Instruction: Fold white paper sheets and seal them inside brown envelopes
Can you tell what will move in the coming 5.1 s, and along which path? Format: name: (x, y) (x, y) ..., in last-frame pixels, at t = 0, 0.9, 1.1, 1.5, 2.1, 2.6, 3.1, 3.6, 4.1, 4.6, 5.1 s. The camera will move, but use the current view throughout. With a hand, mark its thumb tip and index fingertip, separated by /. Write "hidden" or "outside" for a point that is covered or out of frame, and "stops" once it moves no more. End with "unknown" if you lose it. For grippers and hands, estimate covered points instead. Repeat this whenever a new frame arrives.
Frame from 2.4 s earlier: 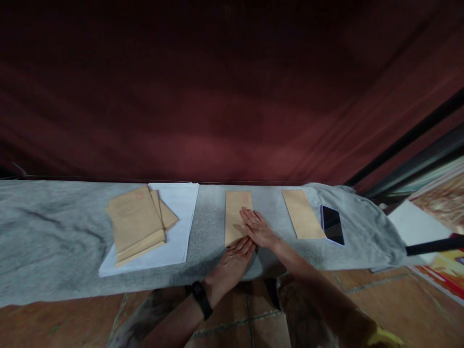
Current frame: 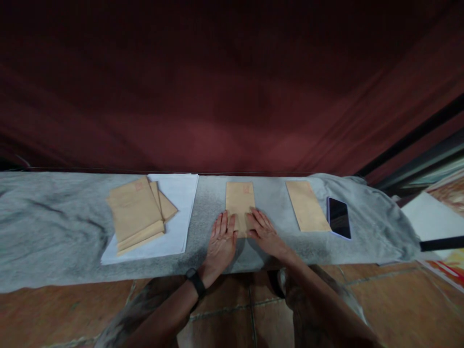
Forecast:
brown envelope: (240, 209) (240, 207) (240, 206) (249, 190) (246, 204) (245, 207) stops
left hand: (233, 232)/(233, 217) (229, 231)/(227, 217) (230, 230)/(224, 211) (239, 215)/(238, 210) (241, 226)/(235, 209) (231, 229)/(234, 219) (250, 223)/(253, 211) (255, 195)/(255, 185) (256, 212)/(258, 199) (257, 238)/(261, 223) (269, 258)/(265, 236)
right hand: (251, 232)/(246, 215) (246, 236)/(239, 231) (239, 238)/(236, 228) (255, 217)/(249, 210) (264, 213)/(262, 210) (239, 237)/(237, 220) (236, 258)/(228, 247) (239, 243)/(235, 250) (241, 239)/(239, 250) (254, 206)/(244, 212) (244, 221)/(237, 212)

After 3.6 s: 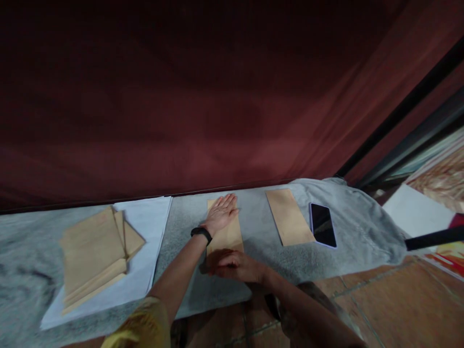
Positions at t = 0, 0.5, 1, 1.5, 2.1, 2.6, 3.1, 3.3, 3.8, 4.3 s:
left hand: (236, 212)/(237, 199) (237, 231)/(239, 215) (239, 263)/(243, 243) (252, 286)/(249, 257) (254, 291)/(250, 255) (255, 293)/(251, 258) (253, 292)/(249, 258) (252, 292)/(249, 258) (249, 298)/(249, 262) (239, 300)/(246, 272)
right hand: (212, 276)/(210, 283) (216, 270)/(216, 283) (231, 227)/(222, 234) (224, 244)/(216, 234) (219, 217)/(215, 206) (214, 218)/(210, 208) (215, 240)/(209, 228) (222, 228)/(218, 216) (230, 229)/(227, 214) (235, 249)/(225, 234)

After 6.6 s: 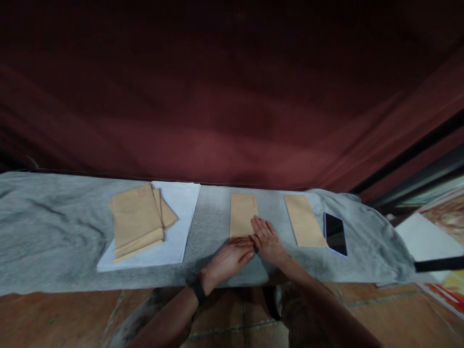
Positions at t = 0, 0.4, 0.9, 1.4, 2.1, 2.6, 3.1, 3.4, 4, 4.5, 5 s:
left hand: (253, 254)/(259, 249) (252, 231)/(253, 221) (256, 215)/(254, 204) (244, 212)/(239, 201) (242, 221)/(239, 209) (246, 231)/(244, 215) (249, 236)/(244, 216) (257, 243)/(245, 219) (257, 251)/(247, 223) (254, 250)/(251, 229) (253, 251)/(250, 229)
right hand: (255, 237)/(252, 221) (248, 250)/(247, 236) (243, 269)/(239, 248) (248, 263)/(246, 242) (250, 222)/(249, 211) (249, 209)/(251, 199) (243, 209)/(247, 199) (247, 212)/(250, 202) (251, 224)/(252, 211) (256, 230)/(258, 216) (251, 239)/(248, 224)

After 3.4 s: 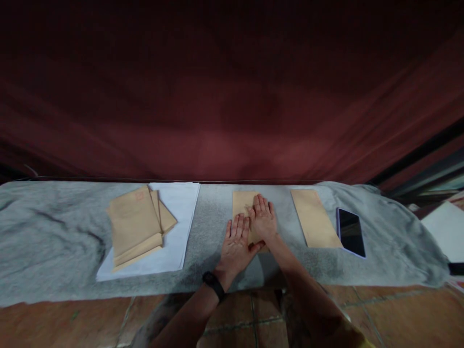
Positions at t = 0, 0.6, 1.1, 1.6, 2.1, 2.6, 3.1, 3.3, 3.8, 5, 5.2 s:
brown envelope: (249, 220) (248, 220) (248, 219) (248, 219) (248, 221) (248, 221) (248, 218) (253, 203) (246, 207) (245, 219) (246, 220)
left hand: (261, 244)/(248, 219) (262, 253)/(250, 223) (259, 253)/(254, 229) (258, 253)/(254, 229) (251, 254)/(248, 230) (244, 253)/(247, 241) (239, 247)/(249, 238) (238, 231)/(232, 209) (258, 230)/(257, 227) (268, 270)/(264, 240) (262, 268)/(255, 239)
right hand: (250, 211)/(253, 199) (255, 224)/(255, 210) (261, 230)/(262, 214) (255, 241)/(252, 224) (257, 239)/(257, 221) (258, 238)/(258, 221) (254, 247)/(246, 230) (263, 231)/(255, 216) (267, 227)/(254, 218) (258, 249)/(262, 261) (257, 248)/(262, 260)

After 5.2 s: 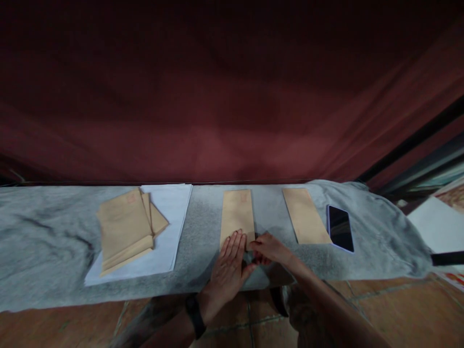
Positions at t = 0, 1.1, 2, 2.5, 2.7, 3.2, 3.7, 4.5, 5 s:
brown envelope: (238, 219) (237, 221) (238, 220) (238, 218) (236, 215) (233, 190) (245, 204) (302, 212) (299, 213)
left hand: (254, 267)/(247, 238) (252, 265)/(254, 241) (243, 249)/(249, 239) (249, 252)/(251, 248) (247, 247)/(249, 238) (223, 220)/(219, 219) (237, 228)/(228, 227) (247, 235)/(245, 237) (251, 239)/(248, 241)
right hand: (249, 248)/(254, 259) (240, 209)/(242, 197) (255, 219)/(249, 216) (251, 215)/(249, 222) (247, 213)/(246, 220) (251, 207)/(248, 212) (252, 229)/(247, 229) (316, 232)/(318, 227) (310, 231)/(310, 231)

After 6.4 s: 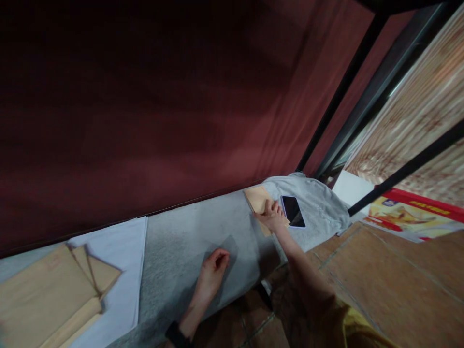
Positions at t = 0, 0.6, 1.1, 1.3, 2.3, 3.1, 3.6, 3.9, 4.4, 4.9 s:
white paper sheet: hidden hidden hidden hidden (127, 259) (127, 259) (125, 260) (125, 259) (123, 259) (189, 239)
left hand: (230, 257)/(230, 259) (230, 259)/(232, 261) (218, 259)/(223, 259) (182, 253)/(186, 250) (140, 278)/(125, 271) (134, 280)/(128, 273) (135, 281)/(134, 275) (131, 282)/(134, 271) (117, 287)/(130, 272) (141, 271)/(141, 260)
right hand: (254, 214)/(269, 202) (255, 217)/(264, 204) (255, 215)/(265, 203) (248, 217)/(253, 204) (198, 246)/(195, 246) (146, 271)/(139, 269) (146, 271)/(137, 273) (137, 271)/(135, 282) (135, 261)/(129, 269) (209, 230)/(211, 232)

